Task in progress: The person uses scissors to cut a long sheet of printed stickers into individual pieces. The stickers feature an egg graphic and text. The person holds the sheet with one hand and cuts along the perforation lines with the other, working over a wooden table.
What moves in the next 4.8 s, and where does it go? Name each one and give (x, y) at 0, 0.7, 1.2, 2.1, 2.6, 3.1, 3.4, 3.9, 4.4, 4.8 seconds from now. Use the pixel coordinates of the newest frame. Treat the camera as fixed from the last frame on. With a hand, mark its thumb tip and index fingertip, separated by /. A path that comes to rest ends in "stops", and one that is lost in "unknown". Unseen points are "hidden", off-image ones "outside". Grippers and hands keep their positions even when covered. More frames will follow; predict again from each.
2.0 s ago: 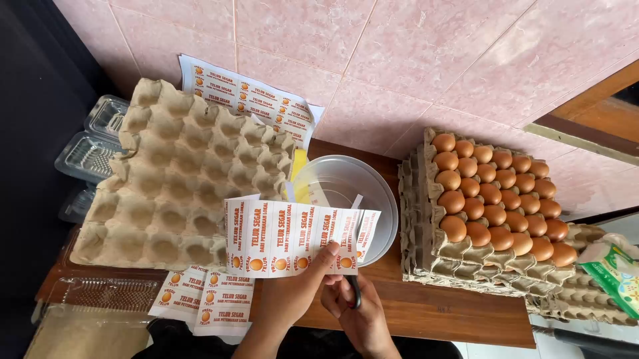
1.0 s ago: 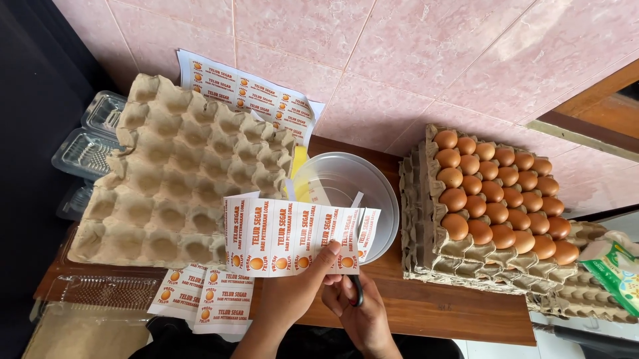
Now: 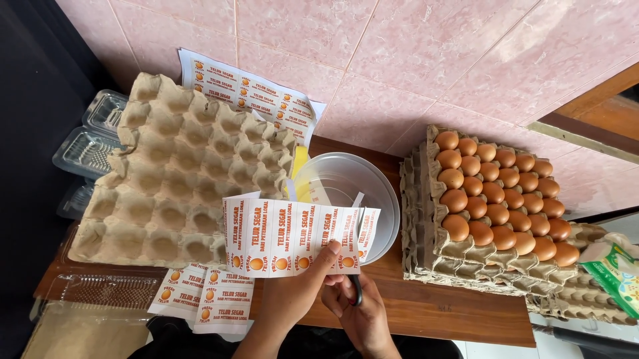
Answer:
long strip of egg stickers: (295, 237) (295, 238) (295, 237) (295, 238) (296, 237) (293, 236) (291, 235) (302, 235) (306, 245) (312, 251)
black-handled scissors: (356, 278) (355, 279) (355, 278) (355, 279) (355, 278) (355, 279) (354, 278) (385, 268) (374, 259) (378, 253)
left hand: (336, 245)/(332, 246) (337, 246)/(332, 236) (336, 246)/(331, 239) (336, 245)/(330, 235) (337, 244)/(332, 238) (337, 245)/(333, 235) (336, 244)/(331, 238) (349, 246)/(332, 222) (349, 260)/(339, 247) (332, 263)/(313, 232)
right hand: (344, 279)/(331, 287) (343, 281)/(333, 289) (344, 280)/(329, 287) (344, 280)/(329, 287) (345, 281)/(328, 284) (341, 278)/(328, 282) (341, 277)/(327, 282) (364, 279)/(359, 276) (360, 273)/(361, 278) (368, 267)/(373, 274)

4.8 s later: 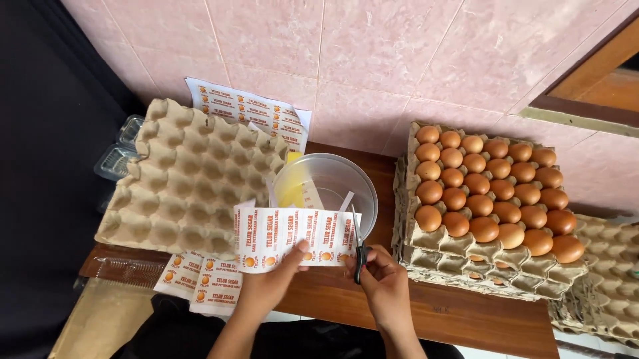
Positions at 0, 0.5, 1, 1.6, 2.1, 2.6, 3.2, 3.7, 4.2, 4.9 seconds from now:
long strip of egg stickers: (292, 237) (250, 225) (259, 228) (272, 227) (272, 224) (264, 215) (267, 206) (275, 207) (289, 196) (271, 195)
black-handled scissors: (359, 249) (356, 242) (348, 246) (347, 245) (346, 245) (348, 244) (347, 243) (361, 240) (379, 234) (367, 255)
left hand: (306, 248)/(297, 224) (235, 220)/(211, 211) (282, 235)/(279, 226) (290, 227)/(287, 212) (292, 229)/(282, 207) (281, 220)/(271, 202) (277, 208)/(280, 220) (321, 220)/(302, 216) (313, 201)/(295, 225) (317, 218)/(302, 189)
right hand: (349, 262)/(353, 269) (356, 254)/(361, 263) (357, 255)/(354, 258) (355, 254)/(351, 255) (354, 253)/(353, 254) (356, 254)/(353, 255) (352, 253)/(358, 256) (353, 247)/(362, 254) (361, 242)/(370, 251) (350, 273)/(352, 276)

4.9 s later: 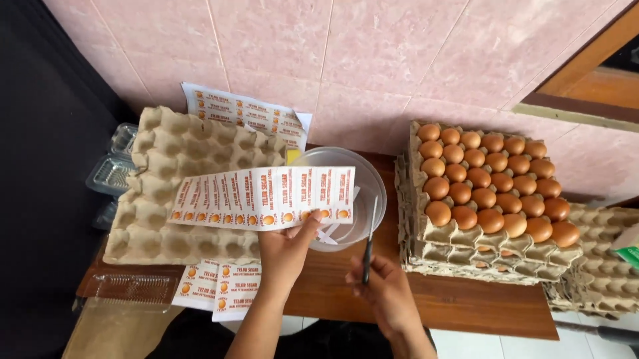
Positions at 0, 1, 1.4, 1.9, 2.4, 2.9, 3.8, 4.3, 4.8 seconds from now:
long strip of egg stickers: (266, 197) (264, 211) (268, 214) (272, 220) stops
black-handled scissors: (368, 244) (343, 259) stops
left hand: (318, 215)/(297, 187) (333, 227)/(312, 200) (338, 236)/(320, 210) (341, 240)/(323, 215) stops
right hand: (354, 264)/(356, 267) (335, 279)/(335, 284) (336, 276)/(342, 285) (339, 276)/(340, 283) stops

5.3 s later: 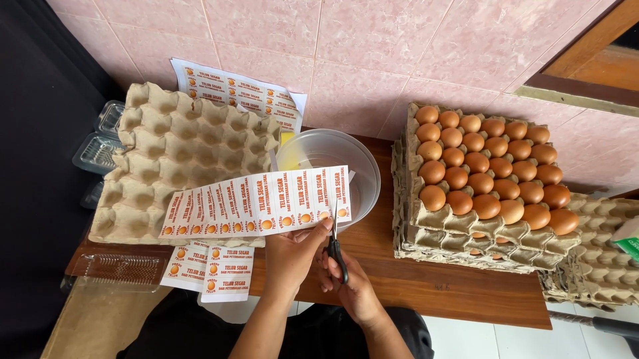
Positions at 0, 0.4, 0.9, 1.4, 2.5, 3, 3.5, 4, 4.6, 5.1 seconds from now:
left hand: (329, 222)/(311, 196) (329, 223)/(315, 200) (328, 221)/(311, 197) (328, 222)/(312, 197) (327, 222)/(308, 195) (326, 221)/(308, 194) (325, 220)/(307, 194) (318, 211)/(303, 190) (334, 221)/(316, 201) (331, 221)/(316, 203)

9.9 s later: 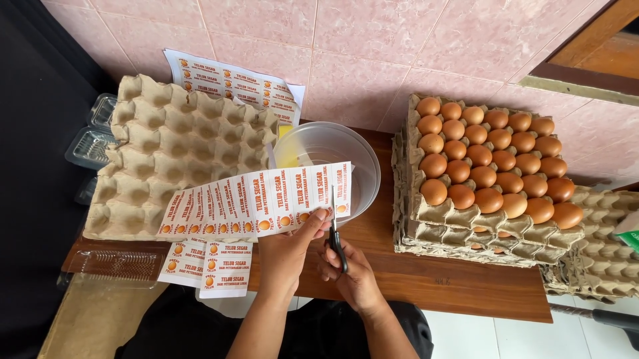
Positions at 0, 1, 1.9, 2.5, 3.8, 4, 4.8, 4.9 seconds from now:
long strip of egg stickers: (257, 203) (258, 205) (256, 207) (256, 207) (230, 211) (231, 212) (229, 222) (233, 221)
left hand: (323, 212)/(313, 199) (324, 212)/(316, 202) (326, 213)/(316, 201) (326, 213)/(315, 201) (320, 216)/(304, 203) (320, 216)/(299, 197) (315, 219)/(298, 204) (316, 220)/(303, 209)
right hand: (328, 252)/(328, 255) (328, 251)/(324, 253) (328, 253)/(324, 251) (328, 252)/(320, 247) (316, 259)/(318, 260) (317, 259)/(319, 262) (324, 256)/(320, 261) (326, 257)/(319, 261)

